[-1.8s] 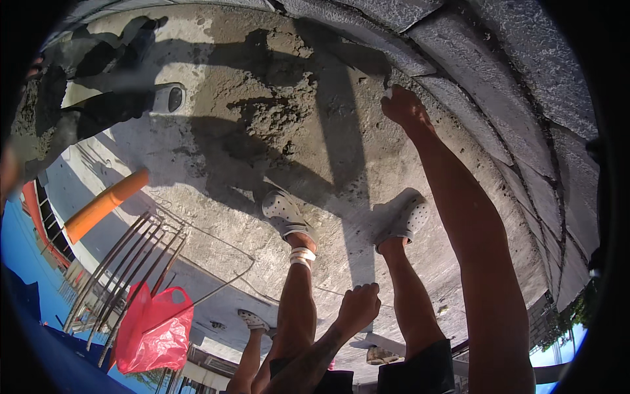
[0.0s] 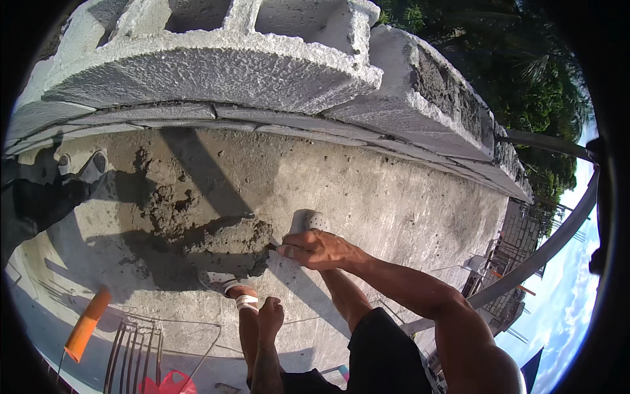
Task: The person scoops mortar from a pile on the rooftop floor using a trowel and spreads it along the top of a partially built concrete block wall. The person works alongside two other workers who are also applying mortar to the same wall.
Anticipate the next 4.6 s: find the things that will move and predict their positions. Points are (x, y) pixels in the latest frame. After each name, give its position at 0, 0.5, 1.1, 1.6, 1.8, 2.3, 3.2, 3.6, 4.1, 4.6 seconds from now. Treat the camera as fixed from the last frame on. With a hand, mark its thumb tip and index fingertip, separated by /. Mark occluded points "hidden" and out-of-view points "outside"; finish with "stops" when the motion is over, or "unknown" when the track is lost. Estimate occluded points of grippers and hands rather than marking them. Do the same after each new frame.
masonry trowel with white handle: (258, 242) (495, 137) (533, 145) (521, 174) (514, 156) (506, 167) (474, 145) (472, 95) (512, 131) (424, 136)
left hand: (278, 304)/(278, 300) (293, 289)/(291, 284) (326, 301)/(322, 296) (313, 311)/(311, 307) (321, 310)/(319, 305) (319, 319)/(315, 313) (319, 318)/(318, 310) (314, 322)/(312, 317) (286, 333)/(286, 327) (298, 331)/(295, 324)
right hand: (283, 251)/(285, 244) (511, 171)/(508, 163) (542, 198)/(537, 171) (531, 224)/(531, 204) (514, 224)/(513, 209) (505, 213)/(503, 208) (498, 167)/(481, 178) (487, 148)/(482, 109) (535, 205)/(508, 230) (466, 179)/(430, 200)

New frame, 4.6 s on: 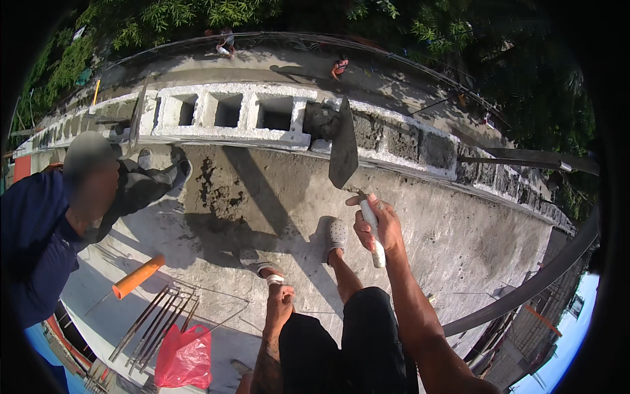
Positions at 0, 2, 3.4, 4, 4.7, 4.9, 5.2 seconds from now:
masonry trowel with white handle: (344, 165) (249, 188) (258, 223) (296, 108) (339, 106) (305, 112) (344, 124)
left hand: (290, 294)/(289, 289) (301, 275)/(299, 268) (311, 287)/(314, 283) (296, 299)/(298, 295) stops
right hand: (376, 192)/(352, 204) (273, 202)/(271, 202) (282, 236)/(292, 231) (337, 130)/(344, 115) (381, 156)/(383, 133) (371, 153)/(369, 140) (322, 173)/(328, 180)

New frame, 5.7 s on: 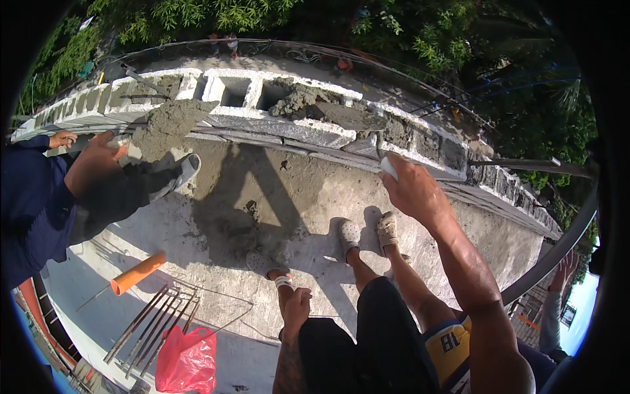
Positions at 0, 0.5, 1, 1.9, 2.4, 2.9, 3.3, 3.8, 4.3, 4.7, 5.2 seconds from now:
masonry trowel with white handle: (362, 120) (280, 142) (349, 130) (335, 131) (309, 121) (293, 120) (315, 200) (303, 161) (286, 231) (272, 260) (265, 260)
left hand: (305, 295)/(308, 291) (305, 293)/(308, 289) (307, 295)/(311, 292) (308, 301)/(308, 295) (310, 303)/(311, 296) (324, 297)/(325, 293) (339, 295)/(340, 294) (324, 295)/(325, 291) (316, 298)/(316, 291) stops
right hand: (386, 175)/(390, 164) (339, 186)/(344, 168) (386, 181)/(391, 165) (295, 154)/(288, 165) (272, 144)/(268, 157) (263, 155)/(266, 166) (335, 228)/(340, 222) (319, 186)/(324, 182) (297, 246)/(298, 239) (287, 252)/(290, 245) (281, 258)/(285, 253)

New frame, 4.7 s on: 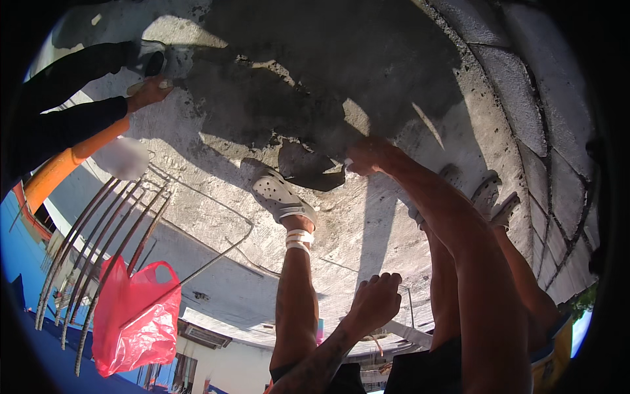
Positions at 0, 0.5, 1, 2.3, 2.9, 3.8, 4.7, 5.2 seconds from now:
masonry trowel with white handle: (320, 172) (310, 172) (324, 104) (245, 79) (276, 45) (345, 98) (310, 64) (414, 106)
left hand: (394, 294)/(397, 281) (391, 295)/(395, 281) (383, 284)/(387, 269) (387, 291)/(381, 273) (392, 292)/(388, 275) (376, 292)/(378, 278) (384, 289)/(386, 274) (371, 263)/(374, 251)
right hand: (354, 171)/(362, 161) (345, 182)/(352, 174) (341, 129)/(352, 126) (245, 90)/(261, 84) (271, 52)/(287, 57) (388, 101)/(391, 90) (327, 90)/(337, 86) (464, 180)/(465, 162)

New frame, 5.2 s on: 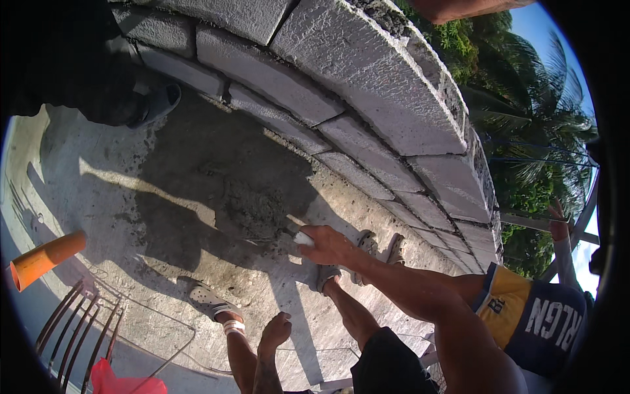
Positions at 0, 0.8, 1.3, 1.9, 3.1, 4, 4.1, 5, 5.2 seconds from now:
masonry trowel with white handle: (268, 222) (481, 72) (501, 62) (478, 66) (421, 79) (437, 103) (407, 73) (456, 8) (437, 2)
left hand: (289, 324)/(288, 317) (287, 340)/(287, 332) (267, 373)/(266, 365) (195, 388)/(201, 372) outside outside outside outside outside
right hand: (304, 246)/(306, 238) (506, 121)/(509, 107) (531, 117)/(522, 109) (491, 111)/(482, 110) (436, 139)/(432, 121) (449, 137)/(428, 141) (417, 112)/(396, 116) (491, 67)/(473, 65) (472, 57)/(457, 58)

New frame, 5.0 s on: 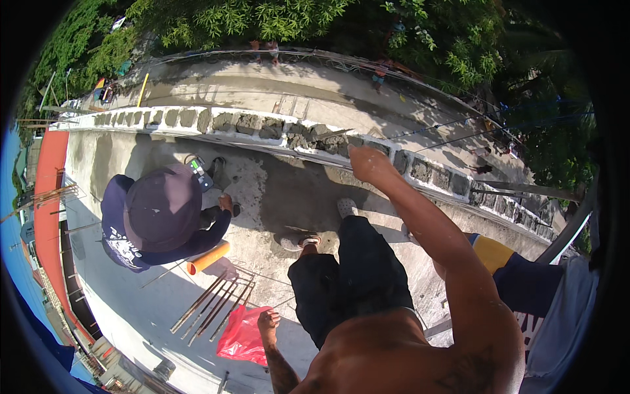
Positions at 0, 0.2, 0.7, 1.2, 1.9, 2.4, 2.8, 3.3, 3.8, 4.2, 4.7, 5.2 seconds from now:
masonry trowel with white handle: (337, 135) (330, 137) (362, 145) (332, 141) (339, 137) (355, 149) (328, 148) (283, 125) (292, 134) (273, 121) (356, 127) (288, 144)
cigarette: (275, 313) (276, 309) (279, 309) (281, 310) (276, 308) (272, 306) (255, 297) (236, 285) (218, 274) (222, 275) (213, 275) hidden
left hand: (271, 312)/(273, 309) (272, 308)/(274, 306) (278, 312)/(280, 310) (275, 311)/(278, 306) (273, 297)/(275, 290) (268, 310)/(271, 306) (232, 287)/(235, 282) (200, 260)/(204, 257) (215, 276)/(218, 272) (216, 275)/(219, 273) (207, 271)/(212, 271) (166, 221)/(170, 222)
right hand: (354, 160)/(353, 158) (348, 158)/(347, 156) (371, 170)/(370, 166) (332, 170)/(337, 164) (359, 164)/(358, 151) (369, 177)/(366, 178) (338, 169)/(332, 173) (295, 149)/(303, 140) (301, 157)/(309, 148) (295, 135)/(297, 134) (343, 147)/(339, 153) (275, 159)/(277, 164)

